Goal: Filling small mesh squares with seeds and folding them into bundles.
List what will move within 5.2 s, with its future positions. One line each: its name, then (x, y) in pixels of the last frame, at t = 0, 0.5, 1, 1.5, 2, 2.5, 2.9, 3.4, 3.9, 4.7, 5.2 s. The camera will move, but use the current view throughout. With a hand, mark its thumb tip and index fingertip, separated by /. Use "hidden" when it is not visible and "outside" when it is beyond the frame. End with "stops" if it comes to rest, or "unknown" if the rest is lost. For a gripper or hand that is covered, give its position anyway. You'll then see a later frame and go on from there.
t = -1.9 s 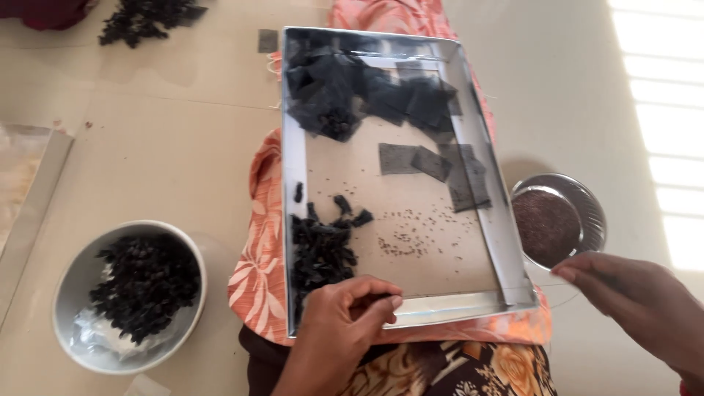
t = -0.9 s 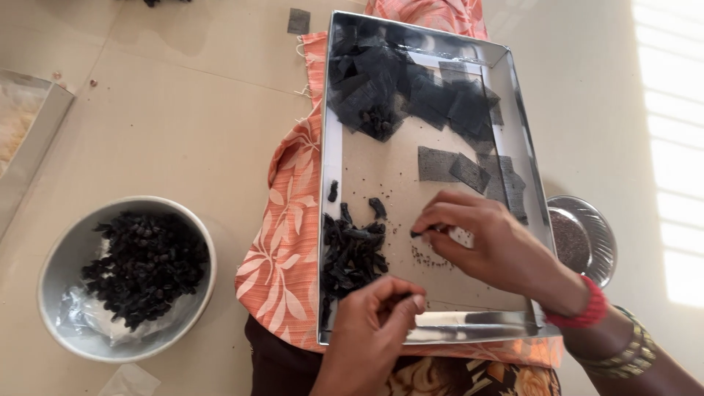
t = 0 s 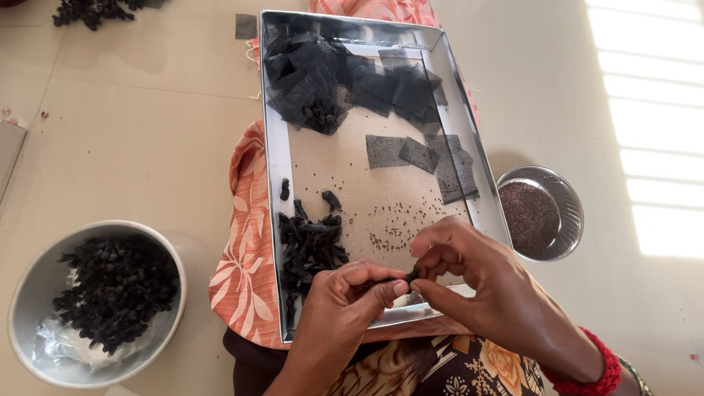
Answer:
small black mesh bundle: (411, 276) (405, 270) (402, 276) (413, 272) (410, 275) (413, 275) (438, 295) (440, 300) (428, 284) (426, 273) (430, 278)
thin dark thread: (416, 293) hidden hidden hidden hidden (415, 294) (423, 289) (432, 281) (428, 280) (415, 299) (413, 311)
left hand: (402, 286)/(408, 283) (399, 282)/(402, 275) (394, 285)/(395, 283) (403, 284)/(404, 280) (400, 285)/(397, 283) (398, 285)/(401, 280) (413, 297)/(414, 287) (419, 301)/(417, 299) (412, 292)/(409, 291) (402, 278)/(403, 276) (404, 285)/(406, 280)
right hand: (417, 290)/(415, 255) (418, 287)/(429, 246) (413, 295)/(421, 255) (423, 291)/(432, 245) (422, 296)/(412, 249) (432, 295)/(421, 298) (429, 292)/(421, 292) (448, 269)/(436, 261) (455, 272)/(445, 267) (432, 335)/(427, 333) (435, 338)/(425, 342)

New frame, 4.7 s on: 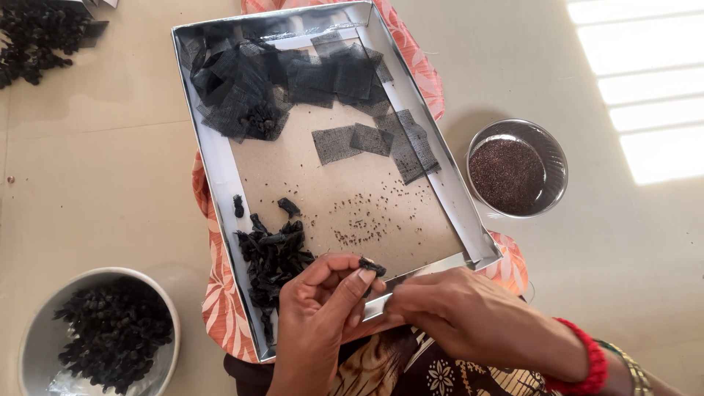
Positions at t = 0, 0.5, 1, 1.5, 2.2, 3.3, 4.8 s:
small black mesh bundle: (373, 267) (381, 270) (389, 288) (383, 272) (373, 264) (362, 271) (361, 284)
thin dark thread: (383, 288) (383, 302) (397, 271) (412, 262) (401, 248) (397, 270) (418, 257)
left hand: (364, 271)/(367, 268) (370, 277)/(373, 270) (379, 286)/(382, 281) (375, 277)/(379, 270) (364, 270)/(367, 262) (349, 275)/(354, 265) (353, 279)/(364, 275)
right hand: (407, 321)/(402, 320) (408, 325)/(400, 330) (435, 264)/(408, 256) (466, 261)/(446, 245) (454, 227)/(448, 145) (460, 272)/(442, 255) (503, 216)/(467, 191)

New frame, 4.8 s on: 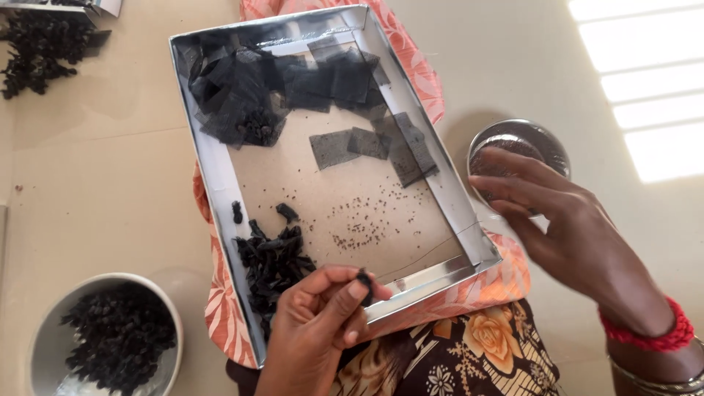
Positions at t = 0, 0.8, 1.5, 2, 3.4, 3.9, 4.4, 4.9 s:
small black mesh bundle: (364, 286) (364, 290) (344, 286) (340, 308) (330, 270) (346, 274) stops
small black mesh bundle: (287, 212) (287, 212) (287, 212) (287, 212) (343, 274) (359, 272) (365, 266) (361, 277)
thin dark thread: (420, 259) (426, 261) (432, 263) (537, 276) hidden hidden hidden hidden
left hand: (356, 281)/(367, 277) (354, 275)/(363, 268) (331, 279)/(341, 278) (331, 310)/(338, 299) (338, 272)/(345, 270) (360, 278)/(361, 272) (360, 276)/(363, 266) (358, 277)/(358, 274)
right hand: (504, 216)/(468, 192) (368, 328)/(335, 251) (552, 236)/(534, 250) (603, 252)/(564, 239) (363, 277)/(354, 266) (374, 277)/(367, 275) (384, 272)/(374, 258) (394, 277)/(380, 261)

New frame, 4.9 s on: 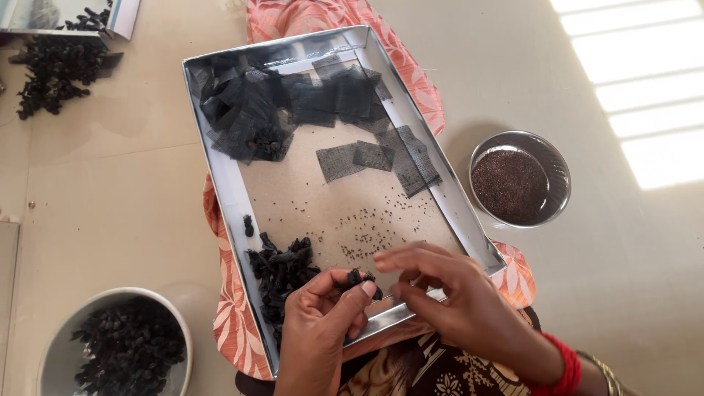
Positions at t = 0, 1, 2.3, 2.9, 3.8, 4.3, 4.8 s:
small black mesh bundle: (354, 278) (355, 285) (359, 283) (362, 295) (366, 294) (365, 283) (356, 271)
small black mesh bundle: (372, 286) (377, 300) (381, 294) (392, 304) (396, 303) (388, 285) (376, 283)
thin dark thread: hidden hidden (391, 297) (397, 284) (395, 279) (406, 292) (426, 277)
left hand: (369, 286)/(368, 284) (368, 299)/(364, 294) (373, 292)/(373, 291) (381, 300)/(382, 294) (381, 300)/(386, 291) (379, 287)/(381, 282) (363, 280)/(367, 275)
right hand: (404, 286)/(391, 270) (376, 324)/(362, 322) (402, 297)/(396, 299) (416, 275)/(396, 274) (419, 270)/(398, 266) (428, 306)/(422, 316) (383, 333)/(369, 256)

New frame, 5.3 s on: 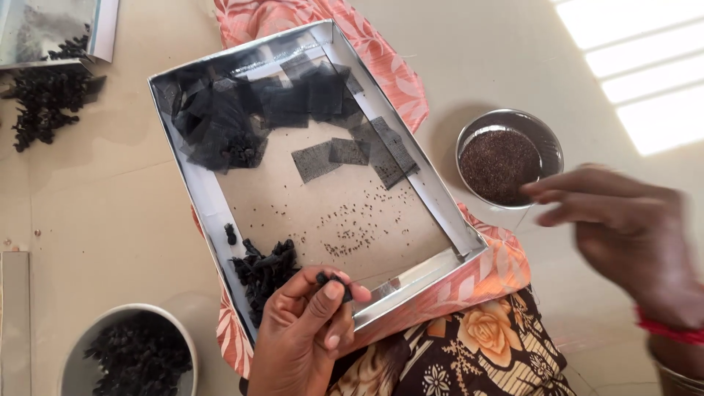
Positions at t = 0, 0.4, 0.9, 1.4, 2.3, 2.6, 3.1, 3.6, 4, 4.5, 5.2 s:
small black mesh bundle: (324, 280) (354, 285) (359, 287) (346, 275) (358, 283) (358, 281) (365, 308) (347, 323) (363, 326) (363, 321) (333, 286)
small black mesh bundle: (342, 289) (372, 288) (381, 289) (364, 289) (372, 296) (375, 293) (393, 305) (359, 318) (375, 318) (375, 313) (344, 284)
small black mesh bundle: (250, 247) (250, 247) (250, 247) (250, 247) (250, 247) (250, 247) (250, 247) (250, 247) (250, 247) (250, 259) (350, 274)
thin dark thread: (435, 251) (412, 259) (382, 271) hidden hidden hidden hidden hidden hidden hidden hidden
left hand: (333, 282)/(342, 279) (366, 290)/(374, 289) (370, 288)/(373, 284) (346, 280)/(360, 275) (360, 292)/(371, 287) (352, 290)/(378, 287) (376, 315)/(371, 307) (385, 323)/(383, 316) (386, 318)/(387, 317) (384, 320)/(387, 316) (345, 282)/(353, 274)
right hand: (572, 204)/(545, 218) (453, 268)/(420, 233) (402, 263)/(381, 221) (393, 321)/(346, 315) (442, 273)/(404, 239) (399, 308)/(390, 303) (410, 304)/(387, 298) (420, 311)/(393, 297) (409, 254)/(385, 251) (280, 245)/(245, 255) (365, 281)/(363, 274)

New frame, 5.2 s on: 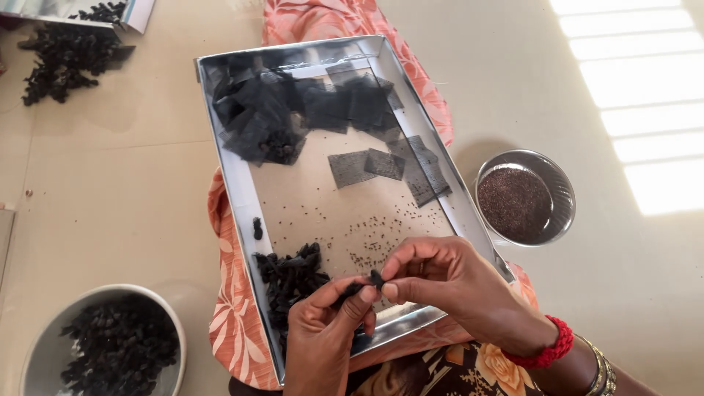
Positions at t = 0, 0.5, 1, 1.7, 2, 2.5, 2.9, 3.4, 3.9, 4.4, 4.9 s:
small black mesh bundle: (364, 289) (357, 286) (365, 287) (370, 285) (367, 279) (372, 288) (378, 287) (370, 287) (369, 283) (365, 287) (358, 283)
small black mesh bundle: (377, 279) (372, 286) (382, 291) (388, 289) (386, 278) (390, 293) (399, 288) (385, 289) (384, 292) (383, 297) (373, 292)
thin dark thread: hidden hidden (394, 297) (401, 274) (401, 273) (401, 273) (405, 281) (410, 292) (416, 283) (422, 275) (427, 267)
left hand: (366, 287)/(373, 281) (368, 288)/(369, 284) (379, 295)/(376, 292) (384, 291)/(389, 287) (381, 282)/(385, 278) (381, 293)/(387, 290) (386, 293)/(389, 280) (382, 291)/(384, 288) (376, 281)/(378, 278) (374, 286)/(378, 282) (362, 289)/(367, 283)
right hand: (393, 288)/(389, 281) (400, 294)/(383, 270) (407, 290)/(401, 296) (424, 264)/(412, 263) (436, 307)/(427, 313) (431, 257)/(414, 257) (412, 322)/(405, 319) (437, 302)/(429, 311) (383, 339)/(363, 253) (402, 316)/(373, 271) (507, 242)/(478, 243)

